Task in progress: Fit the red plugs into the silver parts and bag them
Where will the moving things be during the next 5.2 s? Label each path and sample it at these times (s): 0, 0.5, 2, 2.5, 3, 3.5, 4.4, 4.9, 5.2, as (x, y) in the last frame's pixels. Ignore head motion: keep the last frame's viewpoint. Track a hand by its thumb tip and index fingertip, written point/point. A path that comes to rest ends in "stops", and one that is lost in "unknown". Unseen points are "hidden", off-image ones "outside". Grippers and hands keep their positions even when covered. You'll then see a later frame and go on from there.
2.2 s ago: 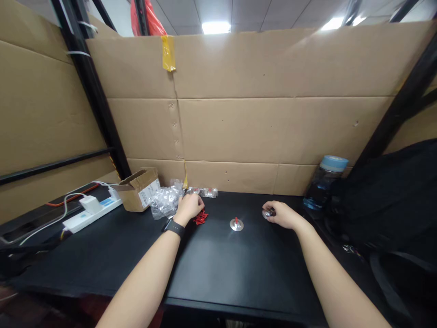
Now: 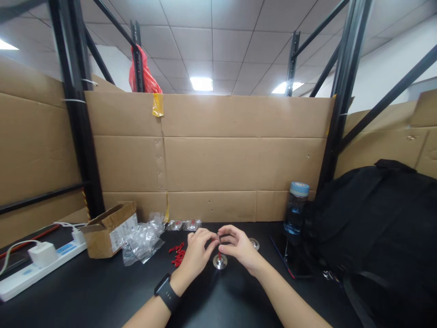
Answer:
silver disc with red plug: (220, 261) (220, 261) (220, 261) (220, 261) (220, 261) (232, 257) (232, 255) (226, 236) (221, 241)
silver disc: (220, 239) (219, 241) (220, 247) (219, 247) (218, 247) (219, 259) (209, 256) (214, 236) (218, 241)
red plug: (217, 238) (216, 240) (218, 247) (219, 247) (222, 247) (222, 258) (215, 244) (212, 237) (217, 241)
left hand: (217, 240)/(219, 243) (215, 243)/(217, 244) (216, 247)/(218, 249) (221, 258)/(221, 240) (222, 259)/(220, 243) (224, 263)/(225, 259) (211, 247)/(209, 254) (210, 234)/(211, 236) (216, 238)/(216, 241)
right hand: (220, 250)/(221, 232) (218, 251)/(220, 237) (221, 249)/(220, 253) (224, 250)/(222, 252) (228, 245)/(227, 247) (236, 252)/(238, 254) (237, 250)/(236, 254) (229, 236)/(230, 239) (221, 238)/(222, 237)

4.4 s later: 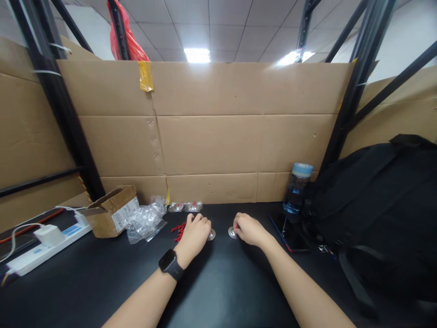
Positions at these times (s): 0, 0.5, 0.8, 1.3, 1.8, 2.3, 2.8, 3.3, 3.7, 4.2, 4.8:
silver disc with red plug: (233, 233) (227, 217) (222, 221) (220, 222) (225, 218) (226, 219) (226, 220) (235, 213) (236, 215) (237, 229) (233, 228)
silver disc: (211, 234) (215, 216) (219, 221) (218, 222) (223, 219) (224, 219) (224, 221) (232, 213) (233, 215) (235, 230) (231, 229)
red plug: (216, 224) (213, 217) (218, 221) (216, 223) (220, 221) (220, 222) (221, 223) (233, 214) (236, 215) (237, 226) (233, 225)
small clear plastic bag: hidden hidden hidden hidden hidden hidden (160, 220) (212, 218) (220, 229) stops
left hand: (213, 226)/(211, 233) (211, 215)/(212, 217) (217, 219)/(217, 221) (211, 220)/(213, 218) unknown
right hand: (238, 229)/(237, 232) (230, 216)/(231, 219) (222, 219)/(223, 218) (218, 226)/(218, 216) (222, 221)/(223, 213) (223, 222)/(223, 213) (222, 223)/(223, 215) (229, 218)/(229, 209) (232, 220)/(232, 213) (233, 239)/(235, 233) (229, 235)/(232, 229)

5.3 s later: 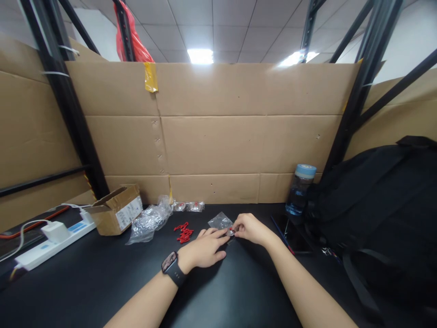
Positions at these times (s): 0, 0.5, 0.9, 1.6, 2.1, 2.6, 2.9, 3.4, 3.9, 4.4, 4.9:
silver disc with red plug: (233, 231) (229, 229) (230, 225) (225, 224) stops
silver disc: (231, 232) (228, 230) (228, 226) (223, 225) stops
red plug: (233, 229) (229, 226) (227, 225) stops
small clear plastic bag: (221, 224) (219, 223) (218, 224) (223, 231) (223, 233) (222, 226) (223, 222) (223, 227) stops
left hand: (224, 256)/(233, 238) (223, 255)/(231, 238) (222, 256)/(230, 238) (216, 263)/(230, 246) (209, 239)/(218, 230) (214, 229)/(213, 231) (215, 226)/(215, 227) (214, 230)/(219, 223) (215, 229)/(220, 226) (215, 234)/(222, 227) (213, 226)/(216, 225)
right hand: (237, 235)/(233, 232) (232, 233)/(230, 229) (228, 232)/(232, 224) (228, 226)/(232, 221) (237, 235)/(230, 226) (233, 228)/(232, 229) (232, 224)/(233, 225) (236, 226)/(228, 220) (234, 235)/(226, 228) (231, 232)/(223, 226) (231, 225)/(226, 223)

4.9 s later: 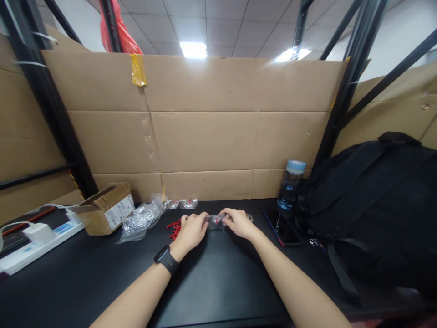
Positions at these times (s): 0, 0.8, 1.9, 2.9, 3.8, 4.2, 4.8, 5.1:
silver disc with red plug: (216, 221) (216, 225) (218, 224) (217, 223) (204, 204) stops
silver disc: (215, 222) (214, 226) (217, 224) (215, 223) (203, 204) stops
small clear plastic bag: (216, 222) (216, 225) (217, 224) (215, 224) (203, 204) stops
left hand: (206, 222)/(209, 221) (209, 226)/(211, 222) (212, 230)/(211, 223) (206, 233)/(207, 219) (205, 235)/(203, 228) (168, 220)/(172, 217) (167, 225)/(167, 226) (169, 211)/(168, 212)
right hand: (224, 221)/(219, 219) (219, 231)/(217, 223) (220, 229)/(215, 221) (221, 227)/(216, 223) (210, 207)/(205, 203) (224, 216)/(220, 211) (248, 224)/(242, 214) (248, 224)/(242, 217)

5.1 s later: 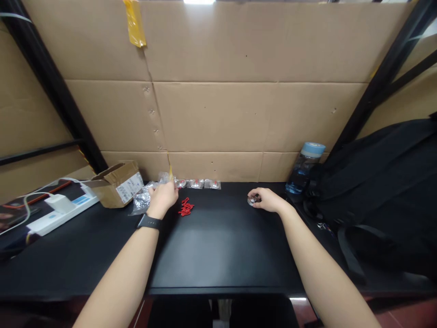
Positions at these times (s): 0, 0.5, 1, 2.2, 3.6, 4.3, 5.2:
silver disc: (253, 199) (252, 200) (238, 202) (220, 200) (220, 201) (225, 210) (233, 200)
red plug: hidden (206, 197) (212, 200) (218, 200) (219, 202) (224, 208) (233, 196)
left hand: (176, 190)/(175, 191) (206, 200)/(206, 196) (213, 201)/(211, 202) (216, 202)/(218, 203) (218, 202)/(218, 203) (223, 210)/(224, 209) (187, 200)/(184, 201)
right hand: (254, 206)/(248, 199) (257, 206)/(248, 199) (241, 210)/(232, 198) (219, 212)/(220, 195) (222, 203)/(221, 206) (226, 205)/(227, 208) (241, 198)/(241, 192)

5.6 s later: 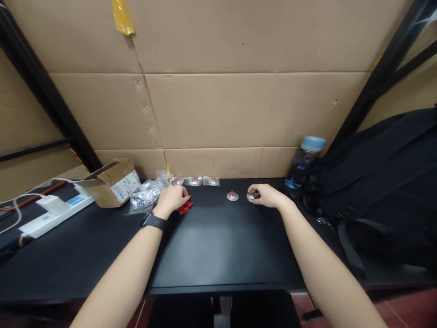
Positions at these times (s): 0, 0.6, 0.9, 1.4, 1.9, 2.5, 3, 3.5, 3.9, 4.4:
silver disc: (252, 196) (248, 189) (227, 190) (219, 192) (219, 192) (220, 194) (220, 197) (216, 200) (220, 208) (218, 209)
red plug: (189, 197) (201, 190) (212, 192) (218, 194) (219, 193) (220, 195) (217, 201) (222, 199) (222, 205) (217, 206)
left hand: (188, 197)/(186, 199) (200, 192)/(199, 192) (213, 195)/(213, 191) (218, 194)/(219, 195) (218, 193)/(218, 195) (218, 194)/(219, 195) (217, 205)/(224, 192) (221, 209)/(219, 196) (222, 210)/(225, 203) (217, 205)/(219, 210)
right hand: (255, 202)/(248, 194) (250, 196)/(244, 184) (229, 199)/(226, 186) (221, 203)/(220, 187) (219, 201)/(222, 188) (222, 194)/(221, 199) (222, 198)/(223, 203) (227, 199)/(226, 202) (226, 202)/(225, 205) (239, 196)/(230, 196)

